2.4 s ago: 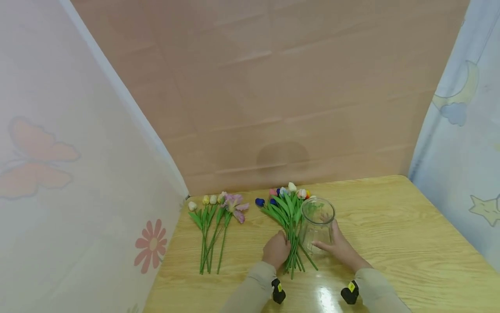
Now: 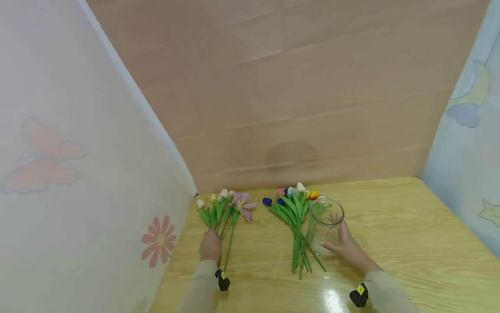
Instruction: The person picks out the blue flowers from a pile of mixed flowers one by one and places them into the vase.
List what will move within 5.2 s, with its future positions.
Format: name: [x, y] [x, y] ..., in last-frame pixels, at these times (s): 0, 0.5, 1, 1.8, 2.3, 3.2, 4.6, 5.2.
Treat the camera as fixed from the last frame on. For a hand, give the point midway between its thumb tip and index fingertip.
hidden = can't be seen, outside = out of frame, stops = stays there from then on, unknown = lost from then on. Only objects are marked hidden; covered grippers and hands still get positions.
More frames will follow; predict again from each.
white tulip: [308, 230] [308, 230] [308, 230] [308, 228] [303, 219] [233, 196] [215, 220] [215, 222]
left hand: [218, 238] [240, 227] [304, 253] [309, 261] [300, 240] [236, 222] [225, 236] [300, 252]

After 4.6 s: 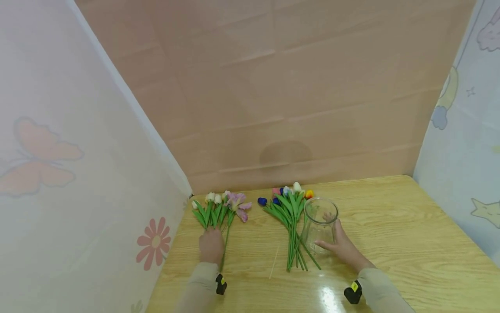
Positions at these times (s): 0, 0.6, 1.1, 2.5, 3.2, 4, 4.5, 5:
orange tulip: [298, 221] [298, 221] [298, 221] [248, 190] [215, 220] stops
left hand: [221, 237] [295, 251] [301, 259] [244, 218] [209, 243] [254, 234] [295, 253] [296, 246]

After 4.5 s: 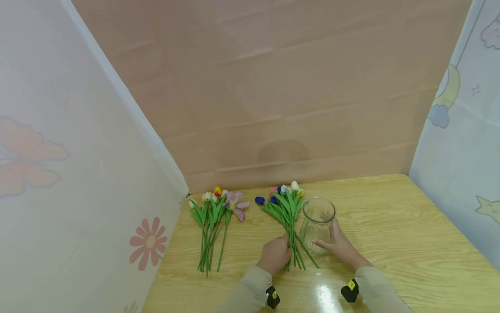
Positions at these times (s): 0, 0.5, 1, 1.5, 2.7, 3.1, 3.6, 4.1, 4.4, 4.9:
white tulip: [292, 215] [292, 215] [292, 214] [291, 215] [240, 188] [218, 218] stops
left hand: [293, 252] [295, 245] [293, 243] [292, 241] [238, 215] [218, 238] [219, 248] [264, 235] [292, 248] [299, 249]

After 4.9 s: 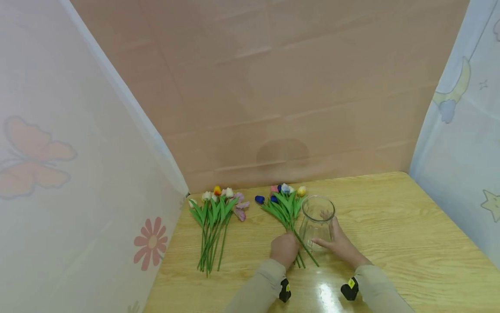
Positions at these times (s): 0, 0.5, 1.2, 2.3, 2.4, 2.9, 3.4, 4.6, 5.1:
light blue tulip: [289, 217] [285, 214] [246, 185] [215, 216] stops
cream tulip: [291, 220] [291, 220] [291, 220] [291, 220] [291, 220] [291, 220] [291, 220] [282, 200] [242, 196]
left hand: [300, 247] [289, 235] [248, 213] [213, 240] [217, 232] [271, 226] [293, 241] [283, 223] [246, 214]

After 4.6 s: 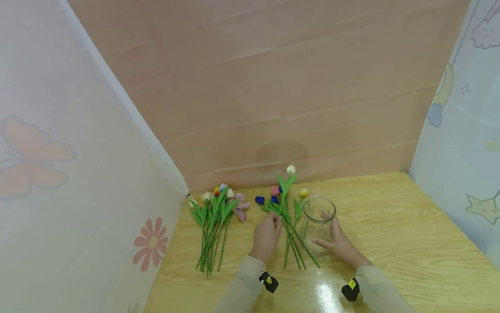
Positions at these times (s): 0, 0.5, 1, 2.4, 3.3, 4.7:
cream tulip: [282, 200] [243, 196] [237, 222] [242, 226] stops
pale yellow tulip: [295, 223] [295, 223] [295, 223] [295, 223] [294, 221] [234, 221]
left hand: [284, 224] [246, 214] [238, 235] [292, 244] [298, 240] [234, 237]

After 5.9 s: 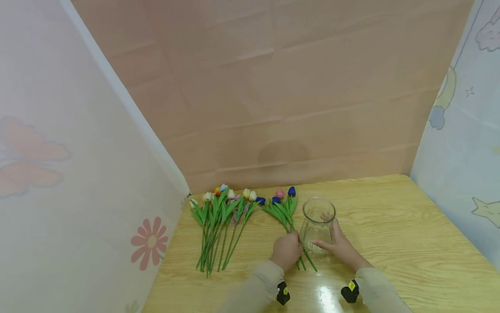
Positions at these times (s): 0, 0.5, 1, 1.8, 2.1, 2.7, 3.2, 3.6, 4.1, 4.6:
pink tulip: [292, 225] [292, 227] [289, 222] [238, 203] [232, 215] stops
left hand: [304, 248] [310, 257] [299, 244] [240, 220] [233, 233] [227, 241] [251, 226] [285, 239] [295, 252] [290, 235]

